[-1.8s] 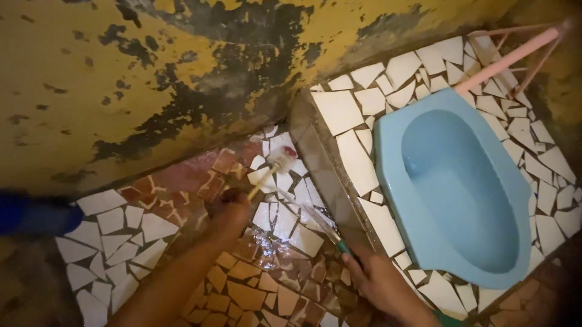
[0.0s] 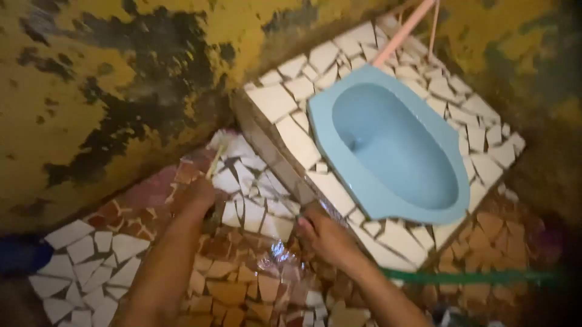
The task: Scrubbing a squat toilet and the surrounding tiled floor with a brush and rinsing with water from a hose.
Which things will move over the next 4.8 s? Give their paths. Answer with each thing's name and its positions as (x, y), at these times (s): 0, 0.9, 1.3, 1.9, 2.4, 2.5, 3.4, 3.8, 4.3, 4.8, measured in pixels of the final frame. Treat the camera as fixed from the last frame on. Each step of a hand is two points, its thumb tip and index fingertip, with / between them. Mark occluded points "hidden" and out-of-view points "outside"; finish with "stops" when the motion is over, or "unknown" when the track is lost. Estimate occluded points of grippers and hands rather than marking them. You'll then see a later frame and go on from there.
toilet brush with red-tipped white bristles: (216, 158) (238, 178) (247, 186) (247, 191) (242, 193) (231, 182) (240, 187) (249, 190) (230, 172) (243, 187)
green water hose: (455, 277) (513, 292) (528, 291) (520, 295) (533, 298) (536, 294) (523, 292) (521, 295) (505, 301) (493, 298)
left hand: (216, 189)/(213, 192) (221, 193)/(220, 201) (229, 210)/(230, 220) (236, 233)/(230, 230) (220, 221)/(222, 227) (217, 218)/(219, 224) (222, 212)/(221, 224) (231, 212)/(224, 207) (220, 202)/(220, 209) (228, 218)/(231, 222)
right hand: (298, 221)/(301, 226) (297, 231)/(301, 238) (302, 233)/(307, 240) (295, 242)/(295, 251) (305, 230)/(303, 237) (304, 231)/(305, 240) (301, 229)/(302, 238) (288, 251)/(292, 259) (290, 247)/(293, 252) (303, 237)/(301, 247)

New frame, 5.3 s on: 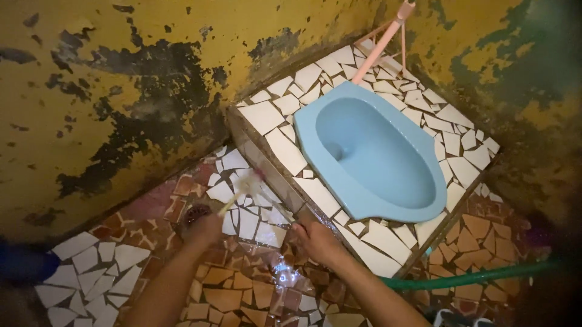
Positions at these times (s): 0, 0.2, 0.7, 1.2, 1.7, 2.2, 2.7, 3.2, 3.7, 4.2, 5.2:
toilet brush with red-tipped white bristles: (237, 194) (245, 200) (241, 194) (241, 199) (254, 217) (254, 222) (271, 245) (227, 205) (220, 208) (233, 186) (267, 156)
green water hose: (457, 281) (455, 283) (450, 279) (453, 282) (455, 291) hidden hidden hidden (403, 282) (431, 278) (499, 291)
left hand: (221, 224)/(216, 235) (224, 225)/(230, 240) (229, 244)/(228, 240) (229, 237)/(231, 241) (241, 258)/(245, 259) (235, 253)/(238, 259) (243, 263)/(252, 256) (212, 252)/(211, 256) (196, 249)/(200, 253) (224, 211)/(221, 213) (249, 202)/(245, 207)
right hand: (291, 233)/(295, 240) (291, 232)/(291, 243) (291, 237)/(289, 247) (291, 238)/(293, 251) (295, 237)/(298, 252) (299, 254)/(299, 259) (278, 230)/(276, 240) (278, 246)/(271, 245) (278, 257)/(282, 267) (273, 270)/(275, 277) (327, 211)/(324, 221)

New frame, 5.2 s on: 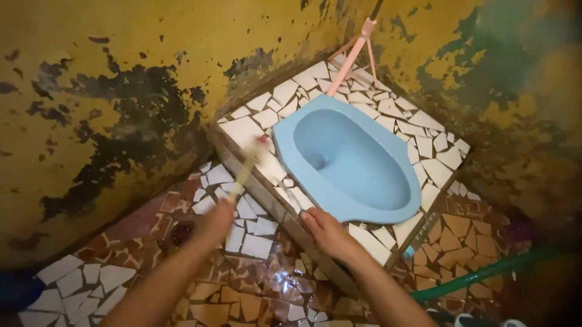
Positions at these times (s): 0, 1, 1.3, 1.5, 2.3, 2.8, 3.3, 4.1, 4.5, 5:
toilet brush with red-tipped white bristles: (247, 167) (255, 174) (257, 174) (239, 156) (256, 166) (251, 170) (243, 165) (269, 194) (265, 196) (270, 199)
green water hose: (464, 280) (470, 280) (474, 284) (480, 279) (476, 270) (480, 274) (476, 275) (466, 279) stops
left hand: (231, 212)/(228, 217) (232, 213)/(230, 220) (235, 205)/(233, 219) (229, 197)/(228, 208) (239, 203)/(240, 218) (237, 213)/(236, 222) (224, 210)/(221, 219) (237, 230)/(234, 241) (232, 228)/(227, 241) (232, 232)/(231, 244)
right hand: (305, 216)/(303, 226) (297, 220)/(298, 231) (287, 224)/(292, 238) (283, 230)/(286, 246) (273, 240)/(279, 254) (295, 208)/(302, 223) (291, 215)/(298, 227) stops

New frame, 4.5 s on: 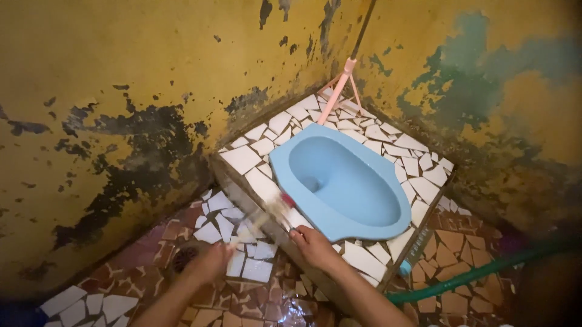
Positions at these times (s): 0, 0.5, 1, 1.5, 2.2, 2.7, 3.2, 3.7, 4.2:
toilet brush with red-tipped white bristles: (264, 218) (269, 221) (250, 199) (268, 212) (260, 186) (299, 167) (321, 168) (321, 172) (300, 186)
green water hose: (455, 282) (456, 282) (455, 281) (460, 281) (453, 271) (452, 261) (456, 262) (466, 254) (468, 275)
left hand: (233, 250)/(228, 264) (232, 254)/(232, 266) (228, 240)/(223, 253) (237, 245)/(231, 259) (246, 224)/(252, 231) (289, 222)/(293, 220) (305, 221)/(312, 233) (302, 221)/(312, 234) (284, 222)/(289, 233)
right hand: (291, 230)/(297, 245) (292, 231)/(297, 246) (295, 229)/(295, 236) (294, 228)/(293, 235) (272, 249)/(274, 257) (315, 230)/(310, 233) (311, 224)/(311, 237) (331, 220)/(330, 236) (301, 232)/(302, 235)

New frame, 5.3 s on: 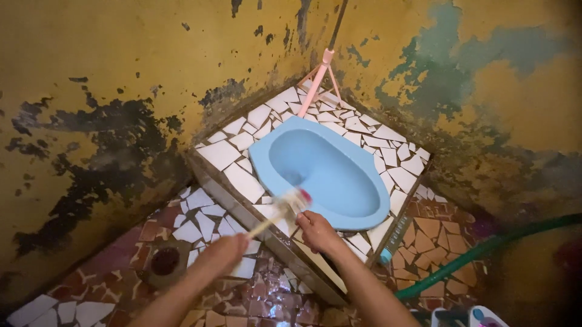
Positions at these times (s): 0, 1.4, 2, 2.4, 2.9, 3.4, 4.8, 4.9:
toilet brush with red-tipped white bristles: (278, 215) (259, 192) (272, 207) (268, 192) (280, 214) (275, 207) (279, 208) (267, 196)
left hand: (247, 242)/(241, 253) (244, 226)/(237, 243) (247, 234)/(243, 247) (245, 229)/(243, 242) (249, 237)/(242, 255) (246, 236)/(241, 251) (249, 238)/(245, 253) (241, 228)/(237, 244)
right hand: (300, 216)/(297, 228) (308, 218)/(305, 231) (304, 217)/(302, 233) (309, 216)/(306, 231) (309, 214)/(308, 229) (307, 213)/(306, 227) (312, 213)/(307, 226) (312, 214)/(307, 226)

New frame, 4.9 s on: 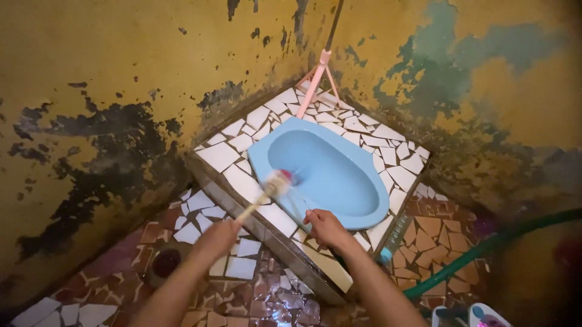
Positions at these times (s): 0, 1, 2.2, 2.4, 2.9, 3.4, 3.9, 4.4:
toilet brush with red-tipped white bristles: (265, 195) (280, 215) (287, 216) (272, 202) (274, 208) (258, 188) (281, 214) (266, 195)
left hand: (239, 228)/(235, 244) (250, 240)/(244, 256) (254, 240)/(251, 255) (247, 232)/(242, 248) (247, 236)/(243, 251) (238, 219)/(234, 237) (250, 241)/(244, 256) (243, 236)/(239, 248)

